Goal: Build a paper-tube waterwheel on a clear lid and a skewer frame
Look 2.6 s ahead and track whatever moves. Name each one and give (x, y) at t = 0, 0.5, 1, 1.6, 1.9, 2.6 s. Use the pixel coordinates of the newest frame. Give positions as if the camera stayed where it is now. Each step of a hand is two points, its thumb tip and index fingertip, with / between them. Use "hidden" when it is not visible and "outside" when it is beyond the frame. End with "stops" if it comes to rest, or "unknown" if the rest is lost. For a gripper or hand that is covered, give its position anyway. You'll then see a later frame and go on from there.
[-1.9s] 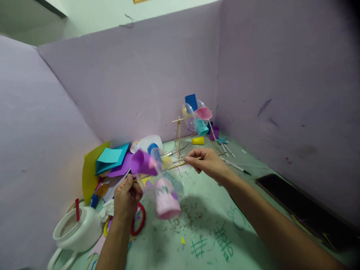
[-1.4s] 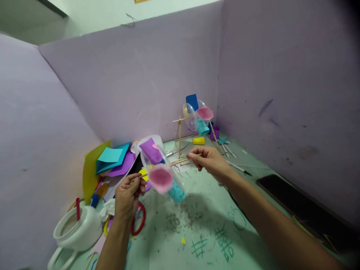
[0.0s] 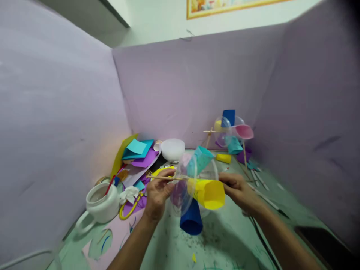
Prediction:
paper-tube waterwheel on clear lids with skewer axle: (196, 187) (178, 185) (188, 181) (187, 182) (188, 180) (191, 186)
right hand: (211, 182)/(208, 187) (205, 183)/(207, 193) (212, 178)/(216, 193) (215, 179)/(211, 180) (215, 176)/(213, 178) (212, 171)/(229, 189)

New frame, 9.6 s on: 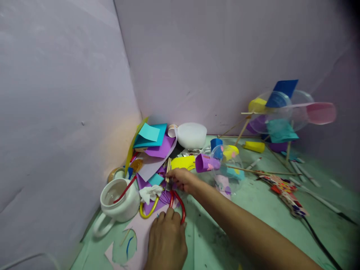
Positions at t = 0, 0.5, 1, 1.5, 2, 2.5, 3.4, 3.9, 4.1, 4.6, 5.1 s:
pair of wooden chopsticks: (168, 173) (213, 245) (273, 263) (273, 259) (266, 245) (263, 243) outside stops
clear bag of orange rubber bands: (137, 164) (137, 164) (137, 164) hidden hidden hidden hidden (224, 215) (229, 219) (221, 221) (220, 216)
left hand: (178, 223)/(182, 226) (204, 215)/(203, 215) (281, 243)/(263, 249) (267, 254)/outside (160, 158)/(152, 156) (152, 159)/(145, 157) unknown
right hand: (165, 172)/(166, 176) outside (267, 218)/(254, 224) (257, 208)/(244, 215) (241, 213)/(250, 228) (250, 214)/(254, 225) (283, 209)/(251, 206) (274, 224)/(249, 213) (267, 235)/(259, 222) (255, 238)/(250, 228) (258, 245)/(265, 245)

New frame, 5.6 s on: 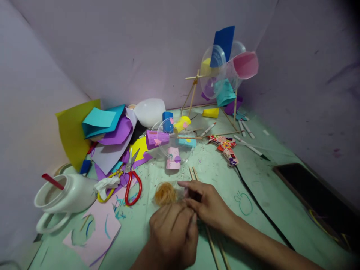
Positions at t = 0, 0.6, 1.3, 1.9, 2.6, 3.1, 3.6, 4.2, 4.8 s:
clear bag of orange rubber bands: (168, 195) (171, 193) (175, 192) (175, 192) (174, 192) (172, 188) (160, 185) (167, 186) (177, 192)
left hand: (184, 212)/(191, 210) (170, 190)/(163, 180) (171, 191)/(163, 179) (171, 191)/(163, 179) (171, 191)/(163, 179) (168, 189)/(160, 179) (157, 185)/(148, 175) (164, 188)/(155, 179) (174, 193)/(165, 183)
right hand: (184, 199)/(175, 185) (182, 201)/(175, 191) (187, 189)/(183, 190) (190, 193)/(185, 195) (185, 199)/(182, 194) (193, 190)/(194, 192) (219, 174)/(221, 177) (207, 183)/(205, 183) (191, 193)/(187, 185)

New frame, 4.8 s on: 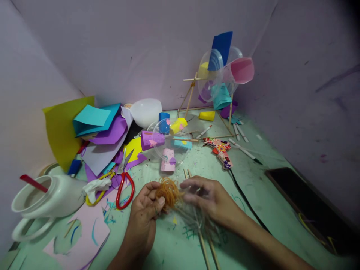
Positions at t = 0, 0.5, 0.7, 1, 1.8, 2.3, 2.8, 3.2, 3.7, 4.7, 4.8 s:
clear bag of orange rubber bands: (170, 195) (159, 188) (160, 188) (161, 188) (160, 188) (165, 194) (166, 194) (167, 195) (161, 190) (87, 159) (87, 159)
left hand: (168, 197)/(159, 185) (157, 190)/(147, 182) (158, 190)/(147, 182) (158, 191)/(148, 182) (159, 191)/(148, 182) (165, 194)/(155, 182) (168, 195)/(158, 185) (169, 197)/(160, 186) (162, 193)/(153, 183) (84, 158)/(88, 156) (90, 160)/(90, 157)
right hand: (185, 196)/(181, 188) (202, 181)/(206, 177) (196, 187)/(207, 188) (197, 184)/(195, 185) (192, 189)/(188, 188) (190, 195)/(185, 196) (184, 197)/(175, 185) (182, 202)/(178, 196) (188, 197)/(190, 198) (195, 179)/(195, 182) (194, 180)/(195, 183)

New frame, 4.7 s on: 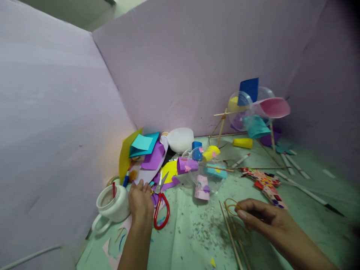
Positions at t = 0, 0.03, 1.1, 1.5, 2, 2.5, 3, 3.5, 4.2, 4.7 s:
pair of wooden chopsticks: (235, 236) (235, 236) (235, 236) (235, 236) (235, 236) (235, 236) outside outside outside outside
orange rubber band: (230, 204) (231, 205) (236, 241) (208, 243) (209, 231) (201, 220) (204, 226) (208, 227) (200, 224) (215, 207)
orange rubber band: (232, 209) (233, 210) (239, 228) (244, 229) (244, 232) (243, 213) stops
left hand: (140, 173)/(141, 172) (143, 176)/(143, 174) (229, 249)/outside (226, 249)/(227, 257) (220, 232)/(218, 249) (211, 220)/(209, 232) (213, 227)/(211, 236) (216, 228)/(216, 240) (212, 226)/(209, 221) (227, 206)/(219, 216)
right hand: (235, 211)/(236, 216) (235, 212)/(236, 217) (245, 234)/(248, 238) (251, 217)/(250, 223) (243, 217)/(239, 218) (253, 211)/(247, 210) (225, 230)/(236, 229) (242, 233)/(237, 229) outside/(219, 262) (230, 249)/(217, 239)

